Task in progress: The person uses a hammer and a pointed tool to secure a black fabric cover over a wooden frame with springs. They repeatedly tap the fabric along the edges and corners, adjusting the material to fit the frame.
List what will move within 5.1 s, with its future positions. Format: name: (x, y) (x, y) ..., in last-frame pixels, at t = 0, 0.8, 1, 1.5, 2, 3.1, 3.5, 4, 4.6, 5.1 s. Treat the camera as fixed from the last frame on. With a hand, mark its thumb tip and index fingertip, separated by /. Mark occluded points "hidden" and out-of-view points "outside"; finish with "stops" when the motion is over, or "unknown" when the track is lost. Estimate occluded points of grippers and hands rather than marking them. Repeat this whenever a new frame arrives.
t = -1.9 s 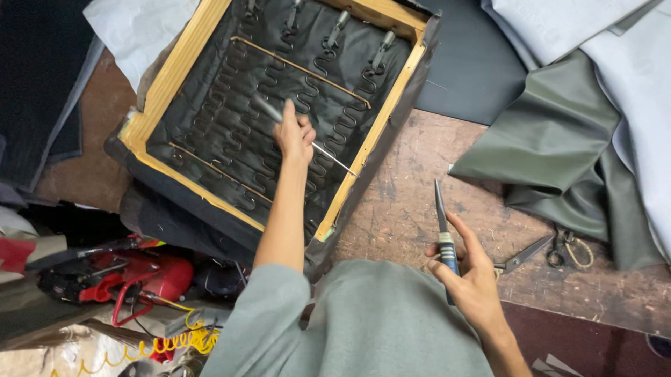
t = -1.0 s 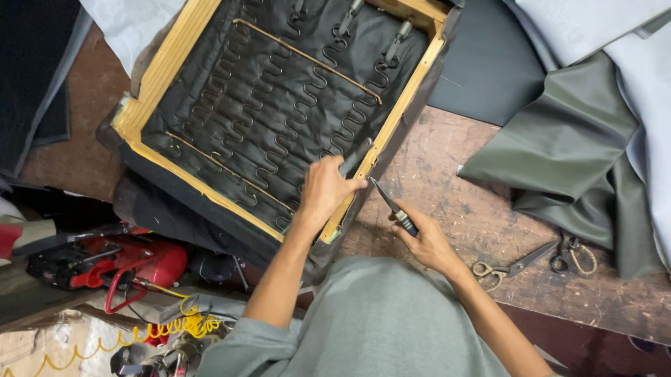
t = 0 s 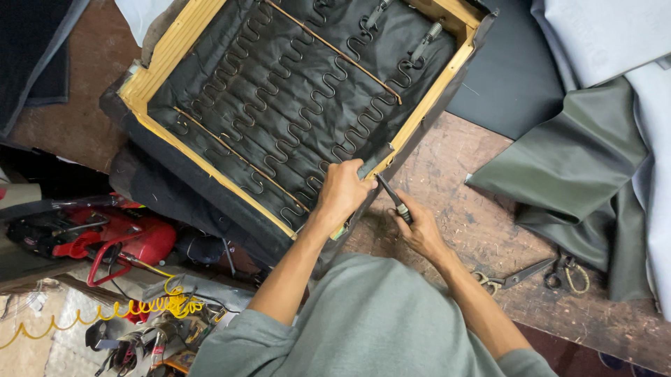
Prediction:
long-nose pliers with blue handles: (399, 205) (422, 221) (429, 217) (399, 222) (401, 211) (393, 218) (454, 225) (409, 222) (403, 212) (404, 218)
left hand: (375, 181)/(362, 168) (365, 198)/(358, 178) (366, 196)/(359, 176) (365, 197)/(354, 186) (366, 196)/(361, 178) (363, 201)/(355, 187) (366, 207)/(354, 193) (376, 181)/(366, 174) stops
right hand: (391, 216)/(394, 193) (419, 226)/(402, 216) (417, 234)/(411, 211) (391, 234)/(391, 209) (408, 219)/(399, 201) (389, 229)/(386, 220) (453, 225)/(448, 205) (395, 232)/(396, 213) (393, 215)/(399, 198) (405, 225)/(406, 206)

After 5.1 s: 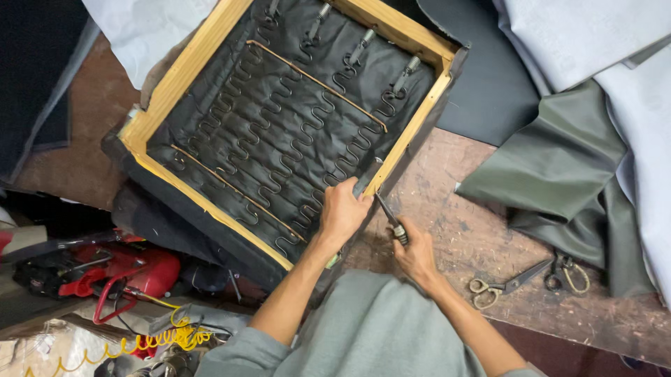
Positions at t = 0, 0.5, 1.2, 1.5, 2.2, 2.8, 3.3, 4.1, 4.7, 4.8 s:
wooden seat frame with springs and black cover: (285, 120) (286, 116) (288, 118) (292, 117) (296, 114) (287, 125) (285, 122) (301, 113) stops
long-nose pliers with blue handles: (397, 228) (396, 217) (394, 224) (391, 223) (388, 225) (402, 230) (387, 225) (376, 217) (442, 212) (482, 213)
left hand: (370, 195)/(360, 191) (370, 207)/(357, 201) (372, 188)/(353, 184) (373, 190)/(355, 186) (371, 191)/(358, 191) (368, 193)/(351, 190) (369, 194)/(358, 194) (362, 189)/(346, 192) (366, 191)/(353, 191) (368, 193)/(352, 194)
right hand: (399, 235)/(398, 216) (400, 220)/(395, 201) (382, 236)/(379, 219) (379, 232)/(375, 214) (376, 231)/(371, 227) (389, 238)/(387, 220) (373, 234)/(367, 219) (369, 223)/(359, 222) (440, 214)/(445, 200) (471, 214)/(474, 205)

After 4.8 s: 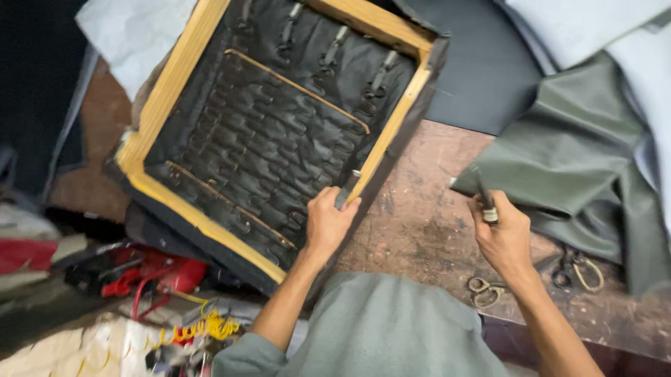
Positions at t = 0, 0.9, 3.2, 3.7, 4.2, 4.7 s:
wooden seat frame with springs and black cover: (275, 126) (274, 145) (245, 71) (248, 88) (231, 121) (237, 136)
long screwdriver with gray handle: (334, 210) (344, 218) (6, 62) (23, 92) outside (61, 162)
long-nose pliers with blue handles: (489, 212) (458, 251) hidden outside outside outside
left hand: (357, 201)/(340, 204) (378, 213)/(362, 204) (118, 77)/(60, 65) (132, 107)/(79, 96) (74, 56)/(36, 87) (150, 138)/(96, 154)
right hand: (476, 214)/(479, 203) (445, 259)/(463, 243) unknown

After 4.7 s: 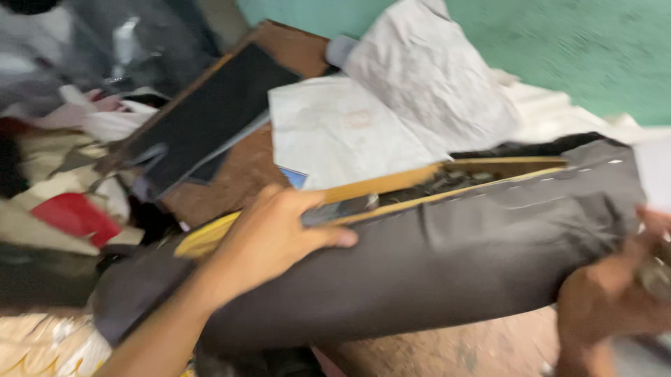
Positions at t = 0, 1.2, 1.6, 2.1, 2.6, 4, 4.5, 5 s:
long screwdriver with gray handle: (288, 223) outside outside outside outside outside outside outside
long-nose pliers with blue handles: (655, 278) outside outside outside outside outside outside outside
left hand: (350, 240)/(305, 227) (422, 375)/(423, 356) outside outside outside outside outside outside
right hand: (634, 232)/(629, 230) outside outside outside outside outside outside outside

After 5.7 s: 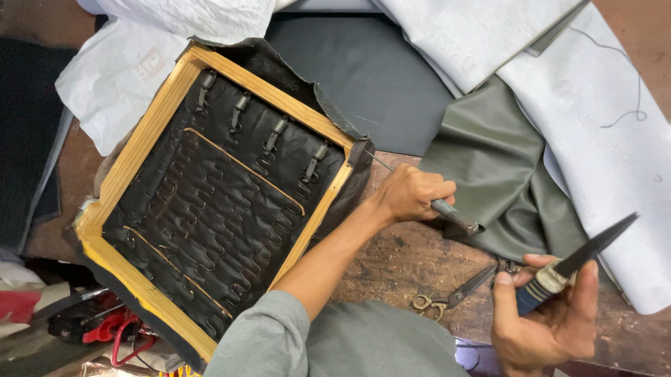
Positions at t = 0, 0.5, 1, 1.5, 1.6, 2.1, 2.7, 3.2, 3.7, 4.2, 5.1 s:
long screwdriver with gray handle: (421, 195) (420, 197) (416, 191) (392, 162) (384, 160) (323, 119) (373, 134) (407, 145) (403, 148) (382, 143) (275, 125)
long-nose pliers with blue handles: (554, 276) (582, 323) (467, 248) (472, 249) (443, 202) (497, 216) (497, 240) (517, 230) (593, 248) (458, 202) (485, 229)
left hand: (450, 197)/(439, 197) (447, 201)/(437, 198) (444, 196)/(433, 193) (426, 157)/(411, 164) (421, 148)/(402, 157) (347, 99)/(331, 120) (409, 125)/(385, 138) (424, 164)/(407, 159) (412, 172)/(399, 163) (398, 154)/(391, 147) (259, 105)/(257, 121)
right hand: (505, 280)/(589, 272) (485, 282)/(541, 263) (463, 267)/(485, 251) (463, 233)/(475, 213) (451, 224)/(458, 186) (475, 238)/(518, 195) (479, 257)/(515, 217) (495, 239)/(550, 208) (491, 216)/(527, 195) (451, 215)/(474, 167) (461, 249)/(499, 209)

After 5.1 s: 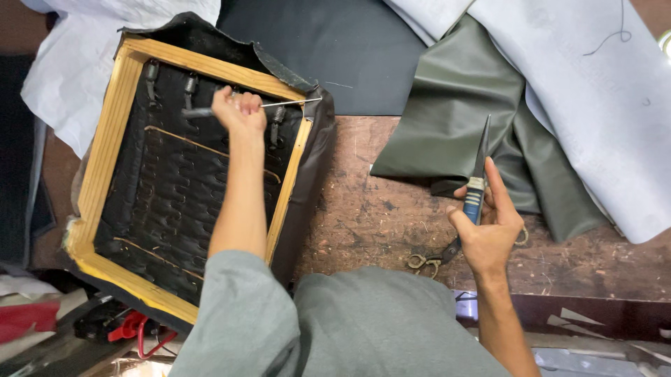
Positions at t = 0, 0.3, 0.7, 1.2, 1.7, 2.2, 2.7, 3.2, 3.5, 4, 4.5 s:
long screwdriver with gray handle: (250, 106) (241, 87) (311, 83) (347, 82) (379, 94) (382, 94) (380, 95) (380, 98) (326, 59) (220, 98) (273, 46)
long-nose pliers with blue handles: (476, 183) (472, 187) (475, 189) (479, 191) (547, 175) (573, 157) (496, 131) (464, 130) (535, 136) (498, 164) (493, 168)
left hand: (228, 88)/(230, 105) (225, 56)/(231, 84) (339, 53)/(319, 85) (382, 67)/(351, 86) (401, 101)/(385, 101) (399, 105)/(382, 103) (394, 109)/(378, 107) (389, 112)/(378, 110) (351, 68)/(331, 76) (211, 58)/(209, 81) (295, 28)/(273, 51)
right hand: (452, 208)/(489, 159) (452, 212)/(484, 163) (457, 215)/(485, 167) (459, 214)/(490, 169) (500, 186)/(578, 151) (501, 151)/(574, 109) (482, 137)/(531, 97) (462, 154)/(509, 114) (484, 160)/(562, 117) (472, 186)/(524, 142) (463, 190)/(510, 143)

